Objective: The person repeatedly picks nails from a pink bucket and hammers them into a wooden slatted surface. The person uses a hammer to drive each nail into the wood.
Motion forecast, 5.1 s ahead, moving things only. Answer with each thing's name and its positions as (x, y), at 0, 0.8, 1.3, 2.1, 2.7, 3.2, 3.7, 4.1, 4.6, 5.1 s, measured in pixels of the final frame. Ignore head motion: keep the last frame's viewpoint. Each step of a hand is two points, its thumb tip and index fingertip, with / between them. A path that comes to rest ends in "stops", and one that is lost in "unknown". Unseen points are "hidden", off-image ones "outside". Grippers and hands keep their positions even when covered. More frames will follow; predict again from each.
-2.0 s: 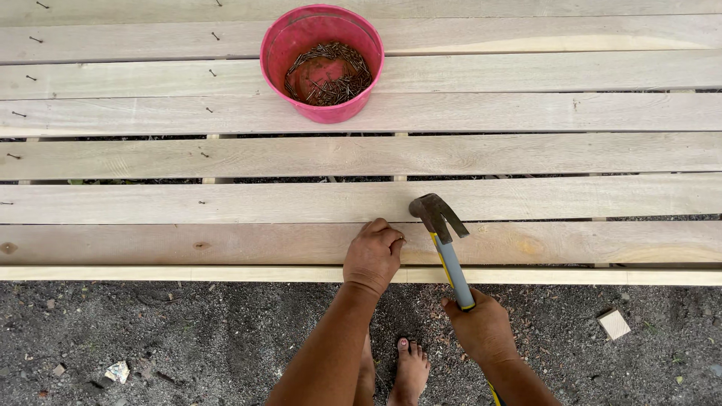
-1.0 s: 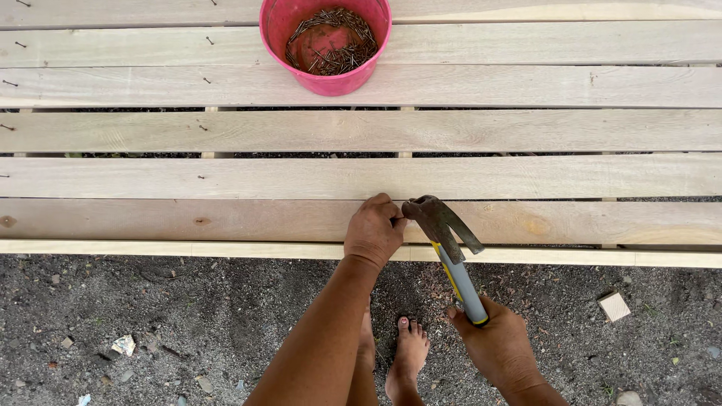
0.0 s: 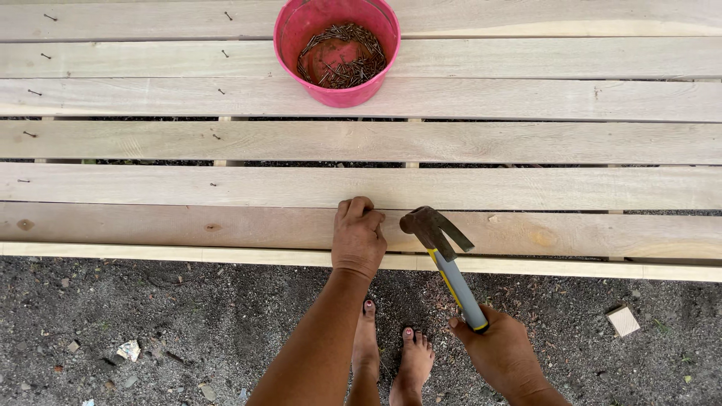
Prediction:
claw hammer with gray and yellow handle: (448, 268) (475, 271) (458, 265) (463, 269) (472, 283) (471, 302) (471, 284) (454, 285) (455, 193) (457, 194)
small metal nail: hidden hidden hidden hidden hidden hidden hidden hidden (345, 87) (383, 126)
left hand: (377, 224)/(383, 221) (380, 219)/(383, 220) (380, 223)/(385, 225) (382, 225)/(385, 229) (343, 80)/(347, 69) (357, 102)/(375, 94) (345, 98)/(354, 95) (340, 101)/(349, 96) (342, 83)/(343, 78) (379, 125)/(378, 125)
right hand: (452, 321)/(463, 326) (459, 312)/(469, 320) (461, 329)/(476, 338) (464, 332)/(476, 341) (478, 338)/(496, 355) (471, 348)/(489, 372) (470, 337)/(484, 344) (460, 336)/(473, 345) (465, 241)/(480, 240) (467, 246)/(483, 248)

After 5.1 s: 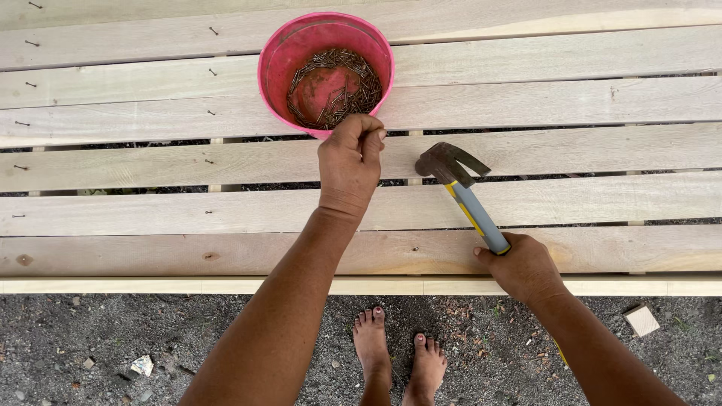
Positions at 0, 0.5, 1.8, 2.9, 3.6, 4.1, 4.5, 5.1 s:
claw hammer with gray and yellow handle: (464, 197) (465, 199) (471, 233) (466, 259) (461, 134) (464, 142) (466, 153) (463, 160)
pink bucket of nails: (326, 76) (326, 76) (326, 76) (326, 76) (333, 84) (334, 90) (305, 51) (299, 40)
small metal nail: (384, 134) (412, 211) (420, 206) hidden (417, 208) stops
left hand: (379, 133)/(378, 133) (409, 207)/(407, 207) (417, 208)/(415, 208) (401, 201)/(398, 201) (366, 124)/(379, 101) (360, 86)/(359, 86) (340, 58)/(341, 59) (353, 87)/(363, 79)
right hand: (476, 252)/(493, 251) (476, 254)/(494, 252) (475, 288)/(489, 293) (465, 301)/(475, 299) (464, 190)/(479, 194) (473, 190)/(482, 196) (475, 193)/(481, 205) (472, 198)/(476, 217)

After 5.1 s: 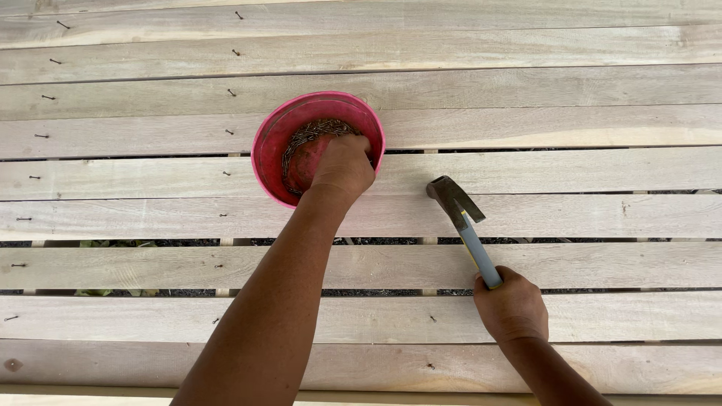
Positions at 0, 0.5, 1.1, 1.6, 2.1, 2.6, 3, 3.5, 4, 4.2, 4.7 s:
claw hammer with gray and yellow handle: (469, 235) (460, 238) (465, 240) (470, 241) (473, 256) (492, 321) (509, 331) (500, 326) (481, 304) (490, 295) (486, 248)
small metal nail: hidden hidden (411, 169) (431, 262) stops
left hand: (361, 163)/(371, 155) (333, 159)/(341, 144) (393, 179)/(396, 173) (422, 262)/(424, 264) (425, 264)/(425, 266) (424, 266)/(424, 267) (414, 266)/(414, 258) (403, 247)/(400, 250) (401, 251)/(401, 254) (412, 231)/(411, 231) (347, 156)/(351, 138)
right hand: (479, 275)/(483, 293) (470, 277)/(474, 291) (470, 279)/(477, 292) (476, 283)/(484, 291) (480, 312)/(494, 319) (493, 356)/(507, 354) (495, 353)/(509, 354) (498, 358)/(512, 370) (494, 358)/(510, 373) (496, 349)/(511, 360) (495, 299)/(509, 305)

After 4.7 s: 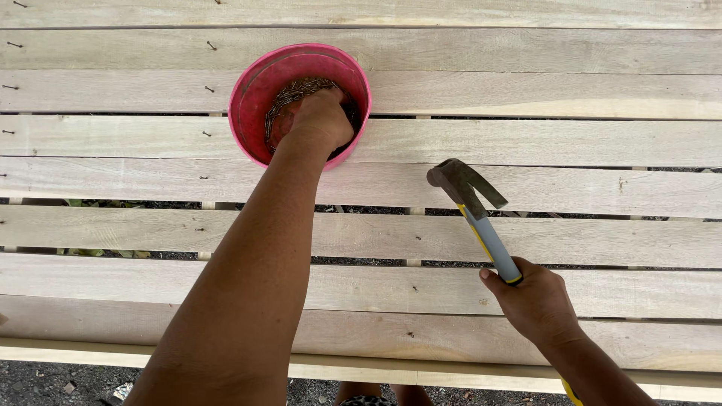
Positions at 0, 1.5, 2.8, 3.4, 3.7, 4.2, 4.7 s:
claw hammer with gray and yellow handle: (478, 223) (464, 177) (469, 202) (472, 223) (469, 225) (464, 239) (463, 230)
left hand: (340, 123)/(346, 104) (339, 142)/(354, 112) (412, 186)/(413, 185) (414, 192)/(416, 190) (415, 193)/(416, 190) (412, 193)/(413, 191) (394, 192)/(397, 193)
right hand: (483, 274)/(496, 280) (471, 223)/(482, 229) (468, 255)/(485, 258) (472, 272)/(487, 280) (471, 278)/(485, 286) (469, 286)/(485, 296) (469, 286)/(484, 302)

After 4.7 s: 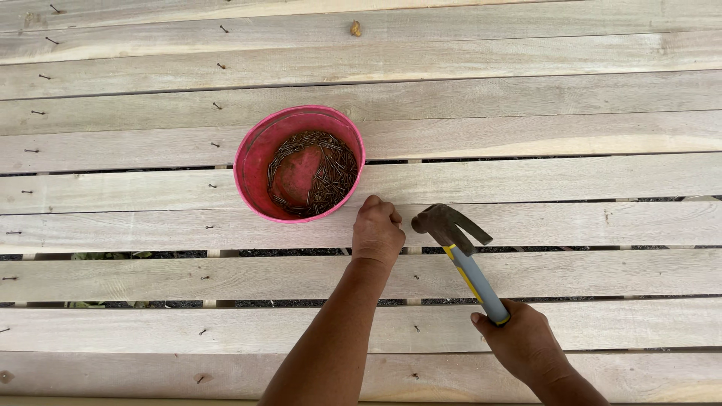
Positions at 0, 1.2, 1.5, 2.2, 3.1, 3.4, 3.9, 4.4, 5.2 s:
claw hammer with gray and yellow handle: (463, 261) (479, 228) (459, 174) (450, 169) (449, 172) (446, 170) (440, 167) (440, 172) (437, 173)
pink bucket of nails: (300, 164) (300, 164) (308, 172) (327, 119) (324, 110) stops
small metal nail: hidden hidden hidden hidden (365, 131) (354, 131) (360, 128) (422, 189) (412, 203)
left hand: (392, 225)/(396, 227) (365, 175)/(369, 167) (357, 160)/(355, 149) (364, 140)/(366, 109) (359, 129)/(362, 127) (350, 128)/(351, 123) (358, 128)/(355, 129) (419, 189)/(419, 186) (398, 219)/(408, 211)
right hand: (473, 317)/(489, 333) (478, 282)/(494, 284) (460, 226)/(477, 235) (455, 213)/(465, 221) (453, 216)/(462, 225) (452, 214)/(458, 223) (446, 214)/(452, 224) (445, 216)/(451, 227) (443, 217)/(452, 234)

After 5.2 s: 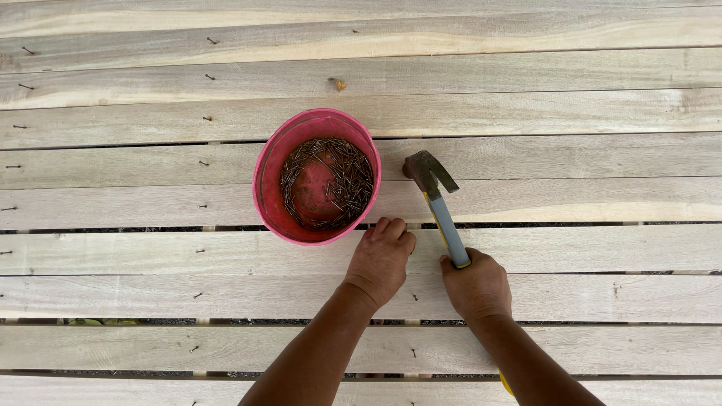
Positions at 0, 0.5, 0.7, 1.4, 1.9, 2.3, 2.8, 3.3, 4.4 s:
claw hammer with gray and yellow handle: (438, 209) (437, 208) (436, 207) (442, 209) (474, 291) (465, 292) (454, 272) (473, 286) (443, 164)
pink bucket of nails: (317, 177) (317, 177) (317, 177) (317, 177) (317, 177) (317, 177) (317, 177) (317, 177) (301, 129)
small metal nail: (412, 238) (414, 234) (416, 245) stops
left hand: (397, 256)/(407, 250) (409, 235)/(409, 233) (411, 244)/(411, 243) (419, 251)/(418, 251) (414, 247)/(413, 247) (395, 244)/(399, 241) (394, 240)/(396, 240) (395, 240)/(397, 244) (346, 129)/(318, 99)
right hand: (443, 257)/(452, 273) (442, 258)/(450, 269) (442, 258)/(450, 270) (441, 260)/(456, 276) (471, 341)/(486, 345) (469, 336)/(484, 341) (463, 332)/(479, 344) (473, 337)/(488, 345) (446, 217)/(458, 224)

